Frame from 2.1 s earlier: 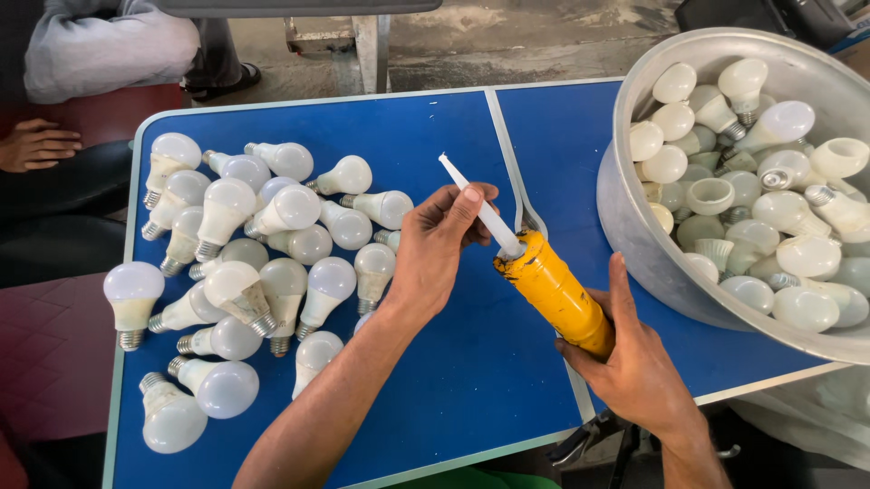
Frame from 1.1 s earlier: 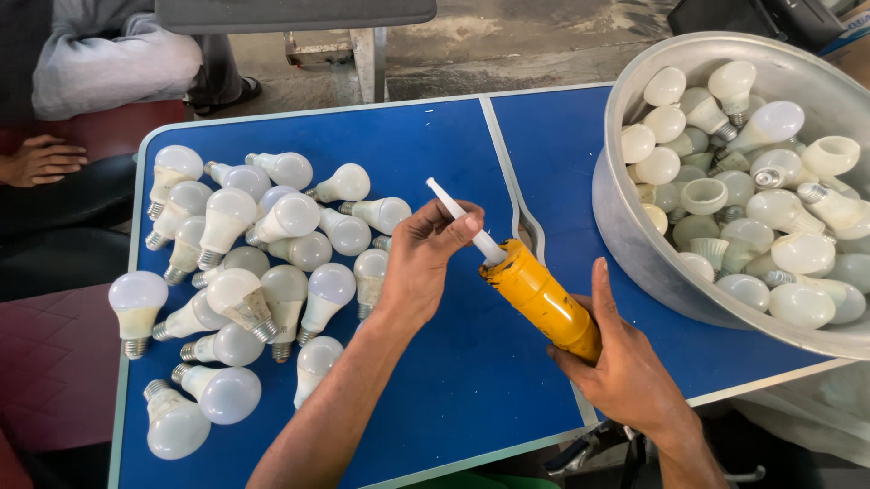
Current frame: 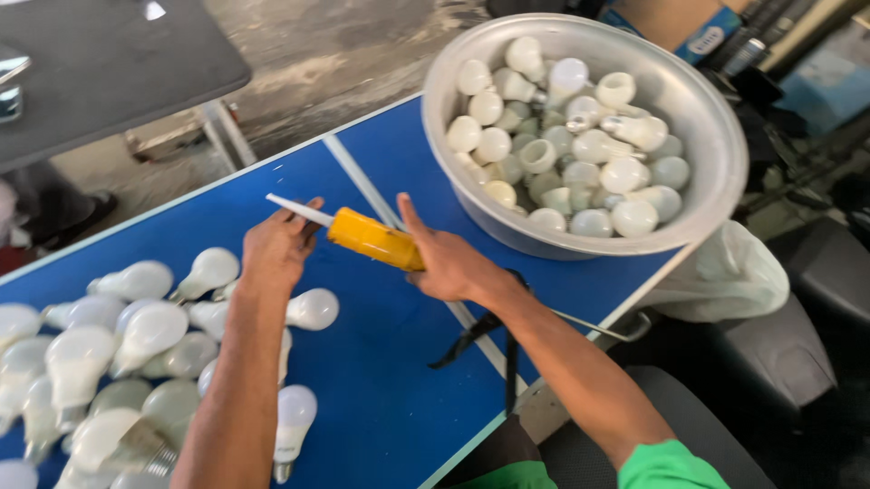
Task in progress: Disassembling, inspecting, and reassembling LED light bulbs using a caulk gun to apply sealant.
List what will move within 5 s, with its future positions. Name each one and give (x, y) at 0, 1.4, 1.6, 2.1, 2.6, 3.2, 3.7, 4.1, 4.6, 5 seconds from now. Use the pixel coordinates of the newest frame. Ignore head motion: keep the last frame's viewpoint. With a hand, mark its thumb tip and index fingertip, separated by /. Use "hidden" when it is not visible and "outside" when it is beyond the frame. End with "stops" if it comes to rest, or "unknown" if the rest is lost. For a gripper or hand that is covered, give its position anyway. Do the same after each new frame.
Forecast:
yellow caulk gun: (383, 244) (402, 225) stops
white plastic nozzle: (300, 209) (334, 181) stops
large metal basin of bulbs: (582, 136) (570, 158) (572, 148) (576, 158) stops
ribbed LED bulb base: hidden (552, 212) (552, 212) (569, 218) (591, 226) (527, 289) (422, 259) (449, 237) (514, 253) (439, 206)
white bulb dome: hidden hidden hidden (650, 210) (688, 229) (611, 270) (587, 168) hidden hidden hidden
white bulb dome: (538, 156) (538, 156) (538, 156) (538, 156) (538, 156) (538, 156) (538, 156) (525, 164) (560, 238) (599, 196)
left hand: (308, 216)/(304, 199) (483, 260)/(496, 243) (485, 250)/(504, 241) (557, 236)/(523, 216) (586, 253)/(594, 199) (533, 316)/(548, 246) (434, 282)/(409, 227) (467, 262)/(447, 211) (532, 280)/(522, 220) (459, 223)/(433, 181)
right hand: (411, 278)/(402, 197) (602, 273)/(610, 204) (626, 197)/(634, 117) (644, 242)/(708, 144) (682, 265)/(770, 152) (595, 313)/(657, 181) (575, 188)/(574, 118) (534, 201)/(517, 103) (574, 273)/(544, 166) (611, 226)/(593, 128)

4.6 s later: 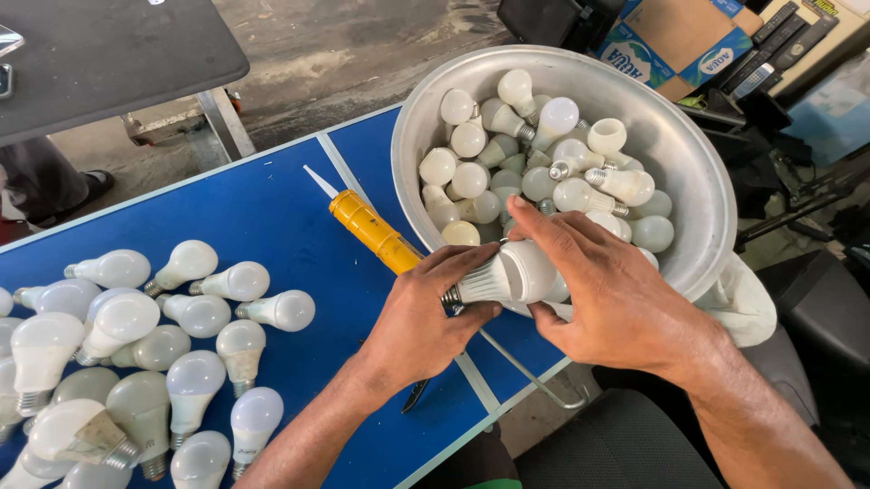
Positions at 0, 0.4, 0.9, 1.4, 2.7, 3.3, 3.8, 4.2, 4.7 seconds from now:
ribbed LED bulb base: (481, 283) (408, 228) (423, 174) (423, 174) (465, 171) (474, 182) (470, 192) (471, 194) (456, 155)
white bulb dome: (531, 270) (584, 225) (516, 199) (466, 180) stops
white bulb dome: (606, 136) (606, 136) (606, 136) (606, 136) (606, 136) (606, 136) (606, 136) (603, 129) (645, 123)
white bulb dome: (599, 281) (599, 281) (599, 281) (599, 281) (598, 280) (685, 226) (659, 230) stops
left hand: (499, 311)/(495, 248) (429, 246)/(410, 198) (443, 183)/(414, 152) (440, 182)/(416, 155) (481, 181)/(471, 150) (481, 199)/(482, 159) (469, 215)/(476, 177) (473, 210)/(472, 177) (472, 168)/(458, 145)
right hand: (542, 308)/(515, 200) (589, 260)/(581, 157) (469, 185)/(460, 117) (535, 176)/(534, 111) (598, 299)/(576, 238) (697, 233)/(696, 179) (632, 196)/(629, 136) (600, 146)/(611, 90) (638, 146)/(658, 77)

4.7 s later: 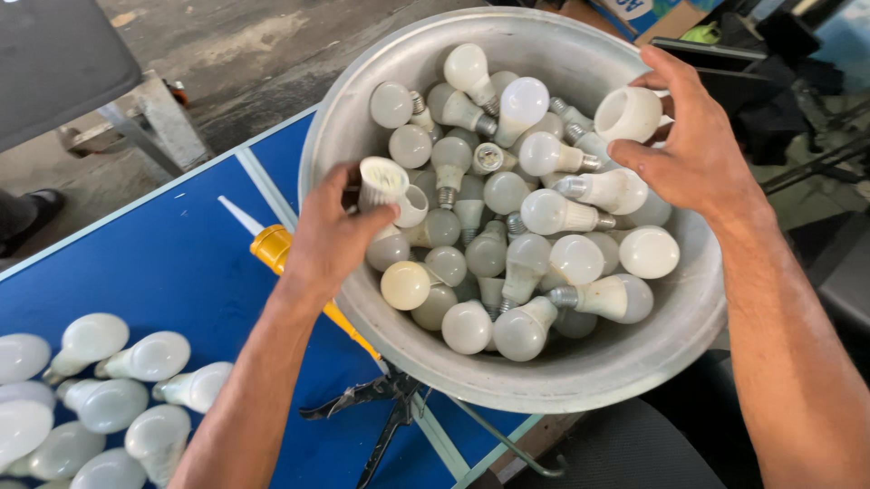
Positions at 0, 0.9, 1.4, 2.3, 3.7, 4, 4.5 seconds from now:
ribbed LED bulb base: (381, 186) (431, 246) stops
smooth wide LED bulb base: hidden hidden hidden (453, 200) (482, 203) (463, 204) (478, 258)
white bulb dome: (628, 117) (615, 143) (630, 140) (637, 143) (533, 191) (547, 207) (531, 249)
left hand: (399, 206)/(383, 170) (404, 146)/(440, 116) (419, 116)/(416, 116) (451, 228)/(452, 180) (455, 187)/(451, 177) (485, 227)/(467, 152) (500, 293)/(500, 218)
right hand: (619, 152)/(644, 52) (607, 170)/(638, 79) (617, 169)/(659, 76) (620, 170)/(648, 111) (518, 232)/(576, 102) (528, 258)/(625, 115) (517, 304)/(557, 178)

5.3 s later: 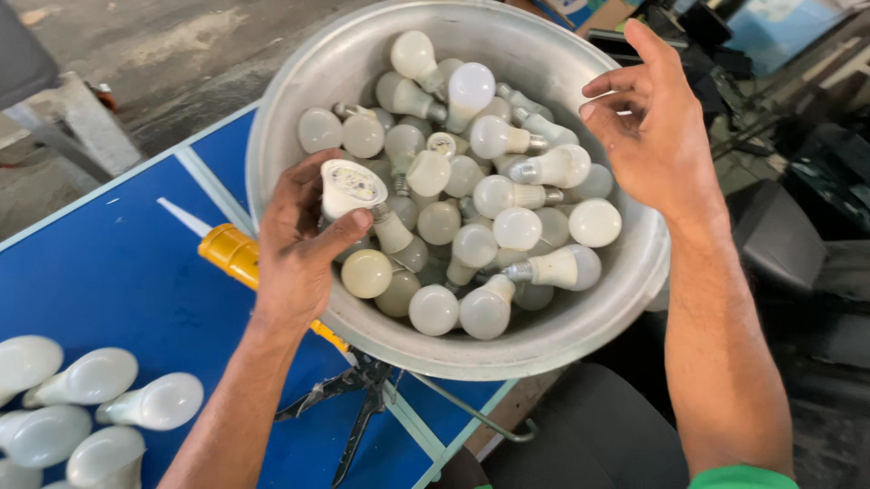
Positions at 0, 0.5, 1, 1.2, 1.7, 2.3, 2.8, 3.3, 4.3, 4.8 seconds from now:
smooth wide LED bulb base: (351, 192) (356, 195) (419, 234) (411, 232) (286, 164) (272, 179) (180, 205) (88, 352) outside outside
white bulb dome: (359, 191) (359, 191) (359, 191) (359, 191) (359, 191) (359, 191) (359, 191) (359, 191) (383, 421) outside
white bulb dome: (428, 173) (428, 173) (428, 173) (428, 173) (428, 173) (417, 178) (239, 482) (250, 457) stops
white bulb dome: (594, 223) (616, 199) (500, 222) (463, 223) (551, 146) hidden hidden (310, 461) stops
left hand: (367, 217)/(338, 159) (373, 219)/(345, 159) (436, 267)/(430, 192) (432, 260)/(423, 191) (313, 185)/(268, 133) (296, 180)/(247, 146) (188, 222)/(177, 179) (100, 388)/(85, 305) (39, 465)/(112, 472) unknown
right hand: (589, 111)/(629, 28) (622, 204)/(618, 125) (515, 218)/(499, 132) (475, 222)/(458, 136) (574, 124)/(557, 46) (425, 202)/(396, 130) outside/(219, 446) (326, 374)/(353, 291) outside/(351, 360) outside

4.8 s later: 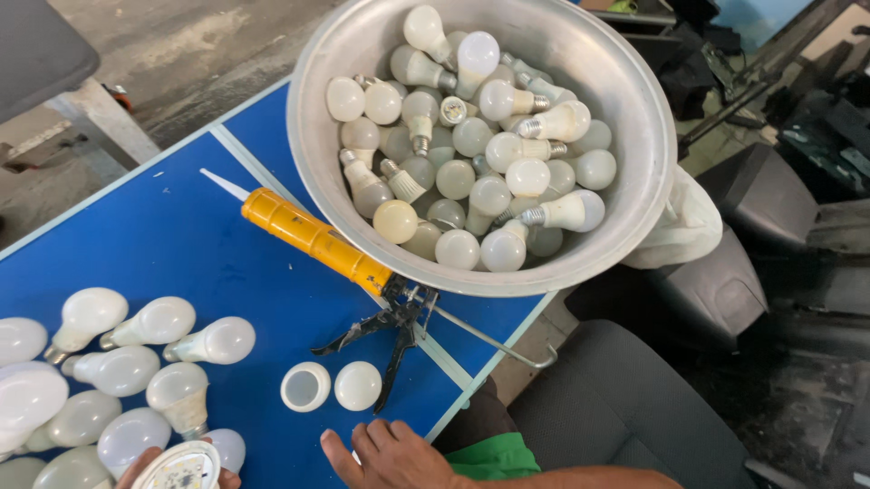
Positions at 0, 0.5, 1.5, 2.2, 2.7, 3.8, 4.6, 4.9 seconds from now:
smooth wide LED bulb base: (176, 469) outside (317, 420) (298, 487) (296, 460) outside outside outside
white bulb dome: (386, 406) (357, 469) stops
large white bulb dome: hidden hidden (362, 390) outside (284, 485) outside (332, 488) (337, 458)
right hand: (336, 472)/(329, 435) (447, 341)/(435, 301) (398, 444)/(324, 312) outside/(267, 391) outside/(238, 399) outside/(253, 445) (339, 480)/(294, 404) (340, 442)/(305, 388)

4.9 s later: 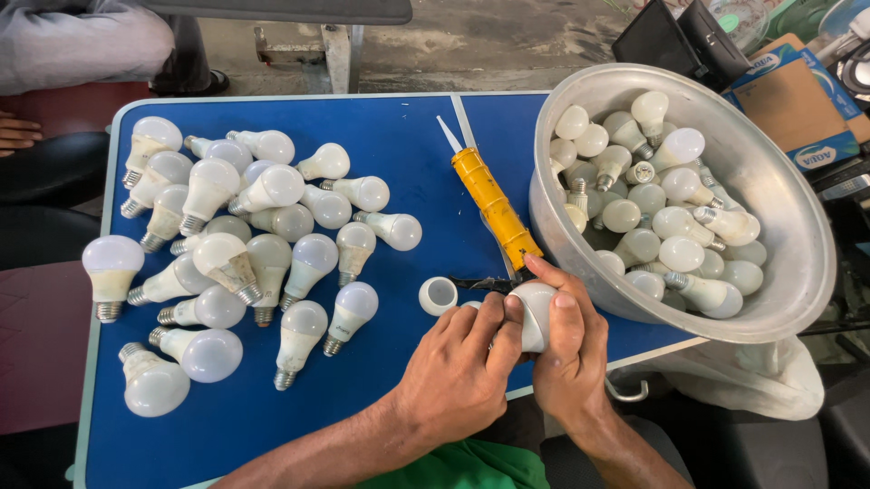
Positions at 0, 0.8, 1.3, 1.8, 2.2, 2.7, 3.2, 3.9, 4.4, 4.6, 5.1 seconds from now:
smooth wide LED bulb base: (521, 323) (485, 292) (422, 253) (573, 164) (574, 165) (568, 170) (569, 170) (576, 168) (576, 169) (577, 169) (607, 177)
large white bulb dome: (540, 315) (527, 287) (717, 236) (644, 226) (699, 226) (764, 225) (754, 201) (741, 223) (743, 251) (736, 245) (746, 195)
white LED bulb: (731, 225) (731, 225) (731, 225) (731, 225) (731, 225) (731, 225) (741, 164) (733, 173) stops
left hand: (501, 338)/(515, 301) (506, 308)/(498, 261) (426, 278)/(420, 229) (581, 181)/(575, 147) (582, 186)/(569, 143) (582, 192)/(561, 148) (578, 191)/(564, 143) (585, 190)/(572, 142) (582, 192)/(572, 142) (585, 191)/(572, 145) (609, 195)/(608, 162)
right hand: (569, 297)/(532, 262) (539, 282)/(520, 225) (719, 238)/(738, 196) (633, 238)/(638, 196) (611, 241)/(610, 197) (769, 215)/(757, 185) (751, 217)/(719, 170) (729, 227)/(726, 192) (720, 254)/(711, 224) (705, 252)/(709, 204) (732, 218)/(779, 152)

